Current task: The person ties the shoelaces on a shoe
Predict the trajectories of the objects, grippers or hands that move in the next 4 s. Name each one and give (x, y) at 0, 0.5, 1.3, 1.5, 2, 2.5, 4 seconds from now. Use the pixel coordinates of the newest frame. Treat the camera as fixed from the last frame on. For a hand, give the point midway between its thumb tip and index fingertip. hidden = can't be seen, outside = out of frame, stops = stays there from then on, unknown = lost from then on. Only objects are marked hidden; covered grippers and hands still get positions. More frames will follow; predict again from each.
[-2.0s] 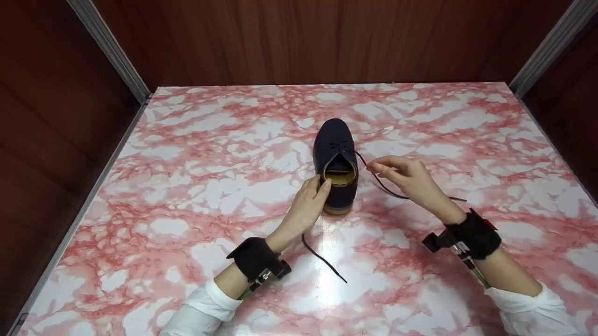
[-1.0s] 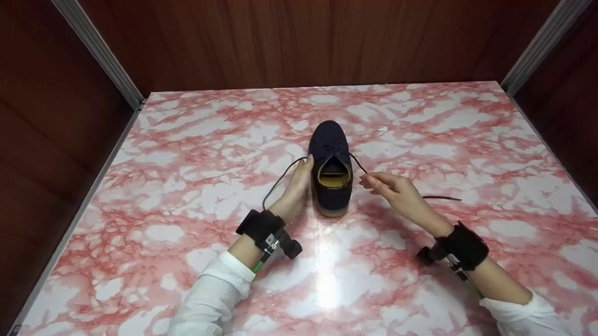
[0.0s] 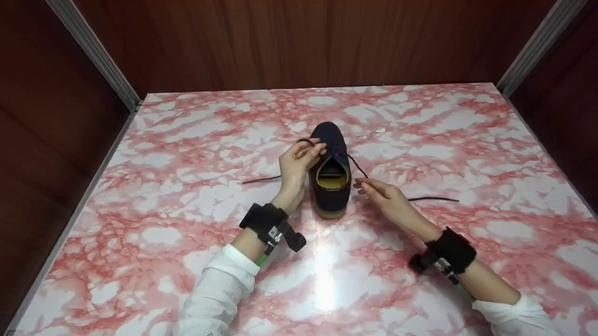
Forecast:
dark shoelace: (336, 154) (333, 153) (334, 152) (335, 151) (335, 150) (335, 140) (311, 130)
left hand: (321, 142) (320, 143) (318, 141) (319, 140) (322, 133) (337, 132) (339, 139)
right hand: (365, 180) (360, 160) (366, 138) (365, 137) (361, 131) (350, 113) (303, 119)

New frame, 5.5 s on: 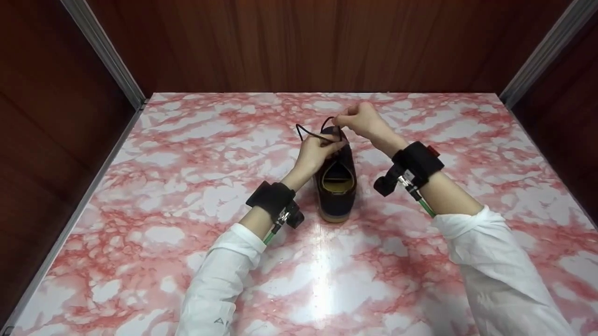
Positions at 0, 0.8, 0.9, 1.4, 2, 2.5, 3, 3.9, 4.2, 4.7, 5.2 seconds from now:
right hand: (342, 120) (344, 96) (346, 92) (360, 84) (384, 107) (378, 134) (367, 145) (356, 159) (349, 161) (341, 159) (349, 144)

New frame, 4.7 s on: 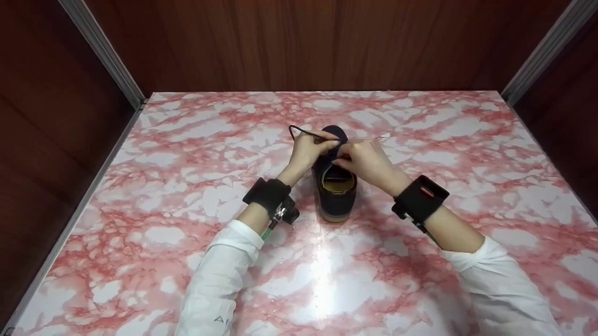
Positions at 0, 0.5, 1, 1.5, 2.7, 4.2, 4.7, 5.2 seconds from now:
dark shoelace: (335, 144) (337, 145) (337, 154) (337, 159) (336, 163) (340, 155) stops
left hand: (341, 137) (338, 139) (337, 146) (338, 156) (340, 160) (339, 156) (339, 151) (333, 147)
right hand: (341, 159) (349, 143) (353, 130) (343, 141) (335, 153) (348, 140) (369, 128) (390, 133)

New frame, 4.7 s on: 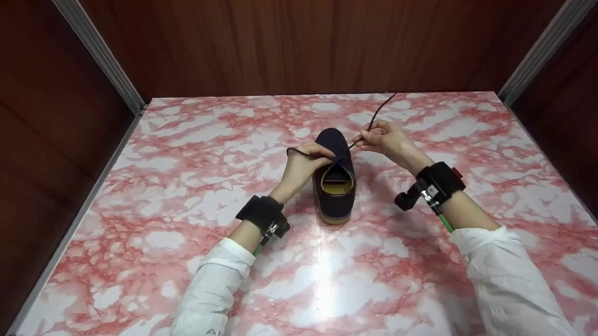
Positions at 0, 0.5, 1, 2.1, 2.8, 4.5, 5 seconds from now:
left hand: (337, 153) (331, 149) (326, 149) (321, 154) (319, 158) unknown
right hand: (367, 130) (389, 135) (404, 137) (433, 137) (441, 137) (450, 140) (451, 139)

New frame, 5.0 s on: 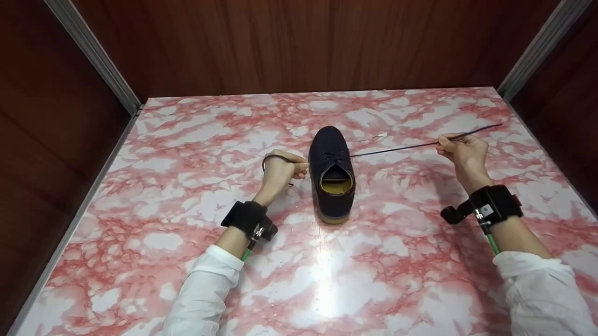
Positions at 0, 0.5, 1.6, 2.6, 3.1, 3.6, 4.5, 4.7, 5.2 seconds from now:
dark shoelace: (336, 158) (337, 158) (343, 157) (344, 152) (346, 151) (343, 151) (324, 152) (322, 152) (314, 153)
right hand: (450, 136) (451, 137) (450, 132) (412, 81) (358, 83) (322, 108) (311, 117) (309, 122) (299, 133)

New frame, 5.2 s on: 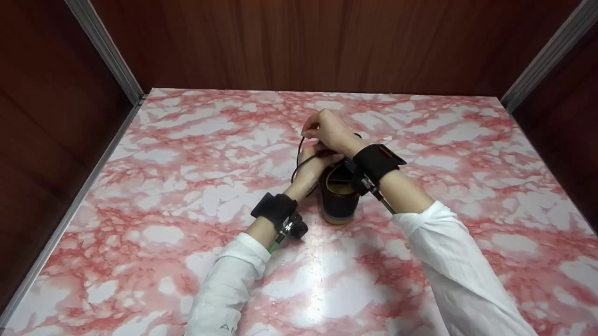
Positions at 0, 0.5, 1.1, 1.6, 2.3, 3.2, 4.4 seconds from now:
dark shoelace: (322, 152) (316, 153) (326, 153) (329, 151) (323, 152) (328, 150) (337, 150)
left hand: (345, 149) (340, 152) (346, 149) (346, 146) (340, 145) (334, 168) (339, 124)
right hand: (308, 132) (302, 134) (320, 110) (342, 140) (330, 146) (340, 139) (350, 142)

